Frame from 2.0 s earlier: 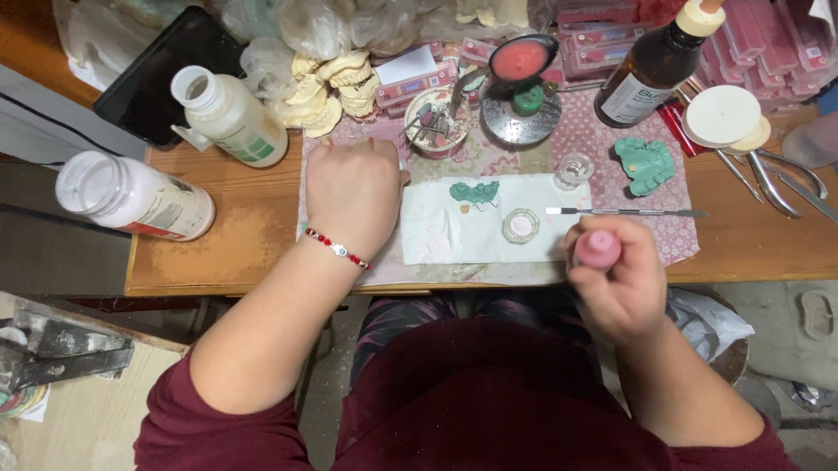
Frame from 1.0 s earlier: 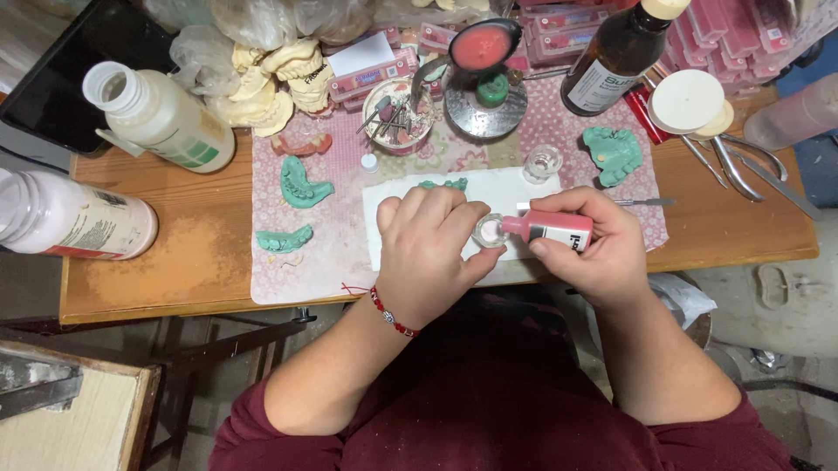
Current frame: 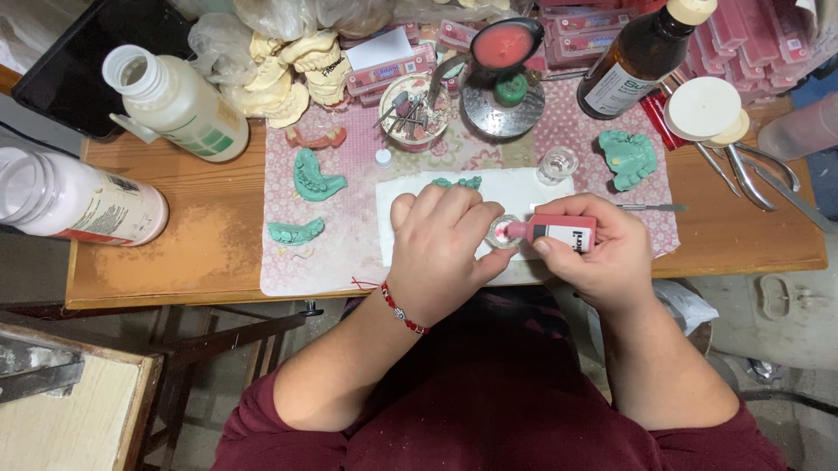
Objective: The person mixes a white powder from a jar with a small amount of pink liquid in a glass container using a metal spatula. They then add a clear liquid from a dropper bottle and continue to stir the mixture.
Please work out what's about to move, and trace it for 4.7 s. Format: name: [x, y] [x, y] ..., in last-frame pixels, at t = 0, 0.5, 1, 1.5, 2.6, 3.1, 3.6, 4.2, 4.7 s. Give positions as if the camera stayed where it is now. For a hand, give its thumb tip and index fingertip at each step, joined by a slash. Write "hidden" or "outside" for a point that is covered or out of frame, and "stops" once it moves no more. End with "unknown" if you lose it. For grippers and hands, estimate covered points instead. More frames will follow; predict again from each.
small pink squeeze bottle: [558, 233] [559, 234] [582, 231] [580, 231] [480, 291] [379, 304] [210, 311] [195, 181] [203, 183]
small white bottle cap: [382, 156] [382, 156] [382, 156] [385, 157] hidden [307, 330] [160, 322] [166, 230] [170, 171]
left hand: [508, 235]/[499, 212] [509, 234]/[499, 212] [510, 245]/[498, 212] [395, 171]/[374, 169] [458, 267]/[443, 292] [317, 324]/[338, 313] [170, 322]/[183, 302] [181, 182]/[159, 147] [459, 247]/[453, 212]
right hand: [535, 239]/[542, 210] [538, 240]/[544, 209] [568, 265]/[593, 218] [569, 265]/[589, 212] [477, 312]/[484, 311] [369, 319]/[381, 276] [272, 375]/[270, 287] [495, 296]/[505, 272] outside

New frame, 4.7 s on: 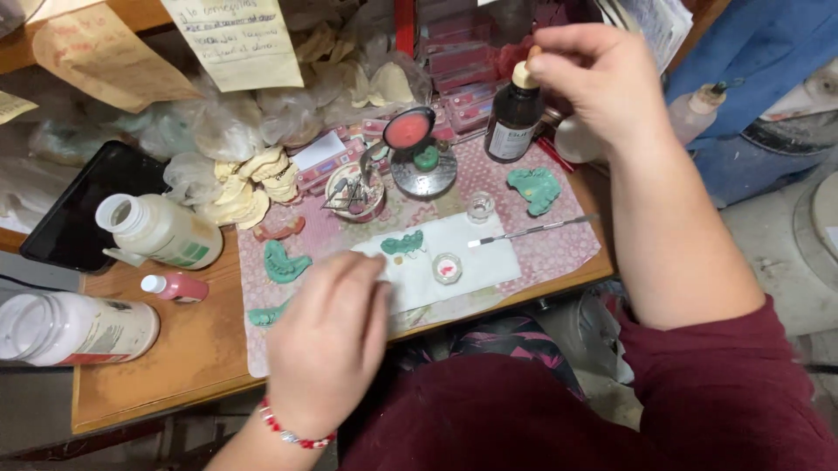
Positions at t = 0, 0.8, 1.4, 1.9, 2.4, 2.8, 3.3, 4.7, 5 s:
glass dropper with cream cap and orange bulb: [526, 73] [608, 14] [531, 70] [536, 61] [613, 21] [657, 26] [521, 207] [511, 223] [513, 223]
left hand: [388, 286]/[375, 260] [468, 286]/[442, 251] [467, 282]/[441, 251] [467, 286]/[440, 251] [464, 284]/[439, 257] [466, 284]/[439, 260] [455, 274]/[436, 249] [445, 268]/[437, 249] [445, 268]/[437, 249]
right hand: [529, 63]/[532, 37] outside [529, 45]/[538, 55] [536, 38]/[546, 42] outside/[636, 16] outside/[684, 6] [541, 183]/[530, 186] [525, 208]/[520, 208] [527, 208]/[522, 208]

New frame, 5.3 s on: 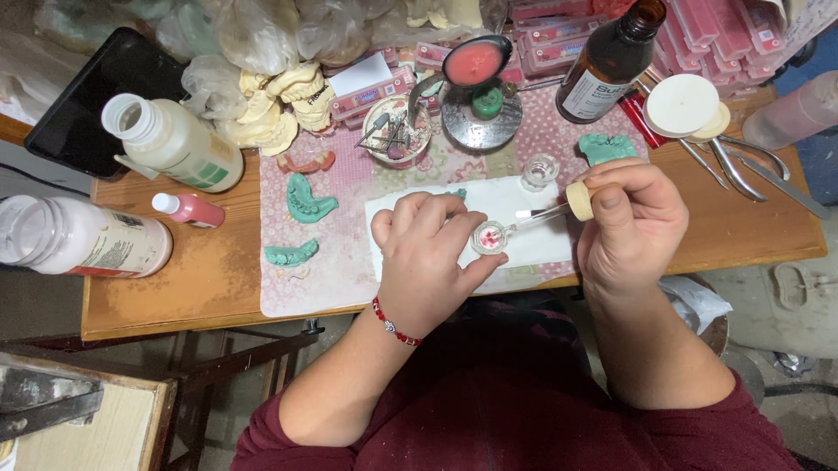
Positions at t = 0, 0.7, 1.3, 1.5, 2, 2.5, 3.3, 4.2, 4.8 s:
right hand: [607, 187]/[596, 185] [602, 191]/[590, 186] [606, 195]/[595, 189] [605, 193]/[596, 187] [608, 195]/[598, 189] [598, 196]/[590, 186] [603, 196]/[594, 186] stops

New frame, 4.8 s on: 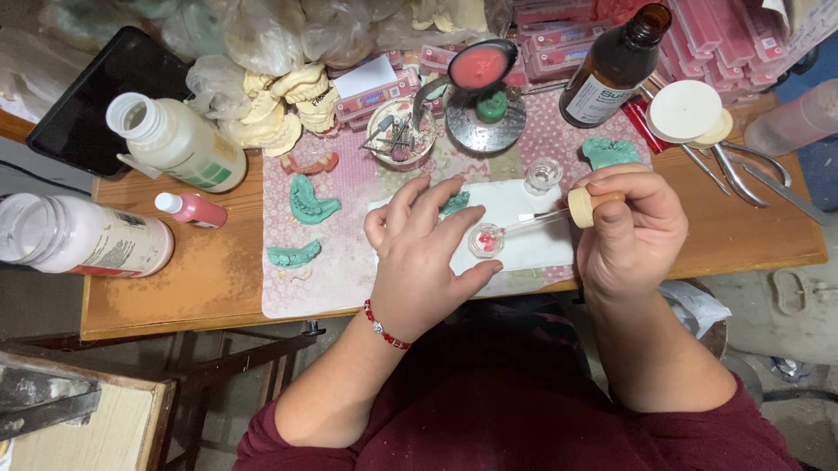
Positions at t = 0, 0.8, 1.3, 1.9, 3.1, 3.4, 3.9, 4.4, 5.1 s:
left hand: [499, 262]/[480, 217] [508, 262]/[483, 225] [505, 260]/[482, 226] [489, 252]/[488, 226] [503, 256]/[491, 225] [497, 255]/[491, 223] [503, 261]/[487, 225] [501, 272]/[486, 218] [482, 251]/[485, 232]
right hand: [607, 205]/[598, 191] [609, 215]/[593, 198] [612, 213]/[596, 198] [616, 215]/[599, 197] [617, 220]/[599, 199] [611, 218]/[598, 201] [624, 221]/[607, 197] [623, 216]/[607, 196] [613, 218]/[598, 198]

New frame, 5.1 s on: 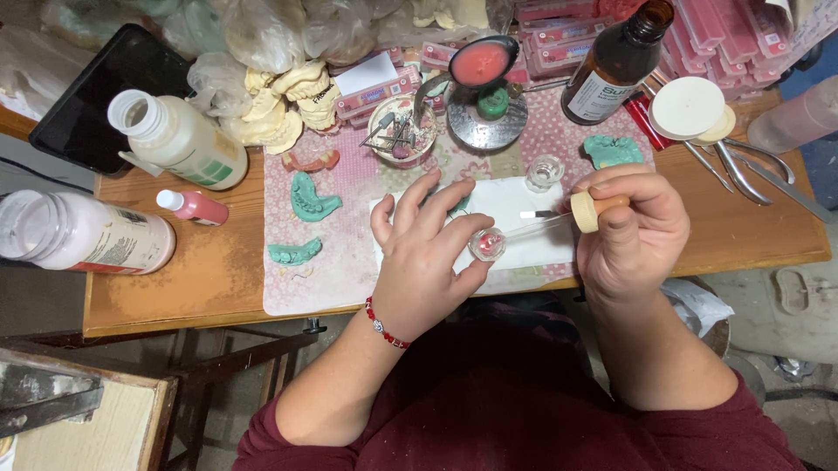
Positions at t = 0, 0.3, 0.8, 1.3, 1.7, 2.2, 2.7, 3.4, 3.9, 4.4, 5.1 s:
glass dropper with cream cap and orange bulb: [584, 212] [579, 214] [592, 209] [583, 209] [584, 207] [589, 206] [618, 193] [654, 9] [649, 16] stops
thin metal spatula: [553, 213] [553, 213] [553, 213] [553, 213] [553, 213] [553, 213] [553, 213] [553, 213] [603, 212] [623, 224] [620, 262]
left hand: [483, 248]/[486, 229] [483, 248]/[487, 228] [488, 253]/[484, 229] [499, 255]/[475, 228] [491, 252]/[481, 227] stops
right hand: [615, 214]/[599, 195] [607, 215]/[593, 196] [624, 213]/[608, 193] [612, 211]/[603, 192] [614, 207]/[603, 190] [620, 205]/[606, 189] [654, 197]/[631, 177] outside/[670, 3] [654, 221]/[655, 230] [647, 253]/[643, 246] [591, 263]/[579, 249]

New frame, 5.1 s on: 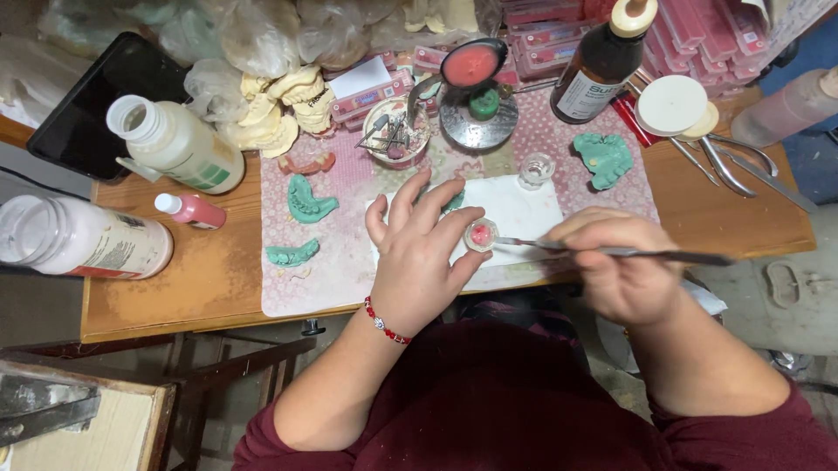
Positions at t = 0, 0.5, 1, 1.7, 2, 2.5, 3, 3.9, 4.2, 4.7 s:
thin metal spatula: [609, 250] [554, 258] [545, 255] [538, 257] [536, 259] [537, 254] [535, 255] [536, 251] [535, 263] [541, 262]
right hand: [583, 255]/[571, 242] [534, 260]/[527, 249] [521, 257]/[515, 245] [516, 261]/[510, 249] [514, 263]/[512, 253] [516, 255]/[515, 247] [513, 255]/[506, 247] [523, 252]/[518, 244] [517, 262]/[505, 248] [519, 260]/[518, 249]

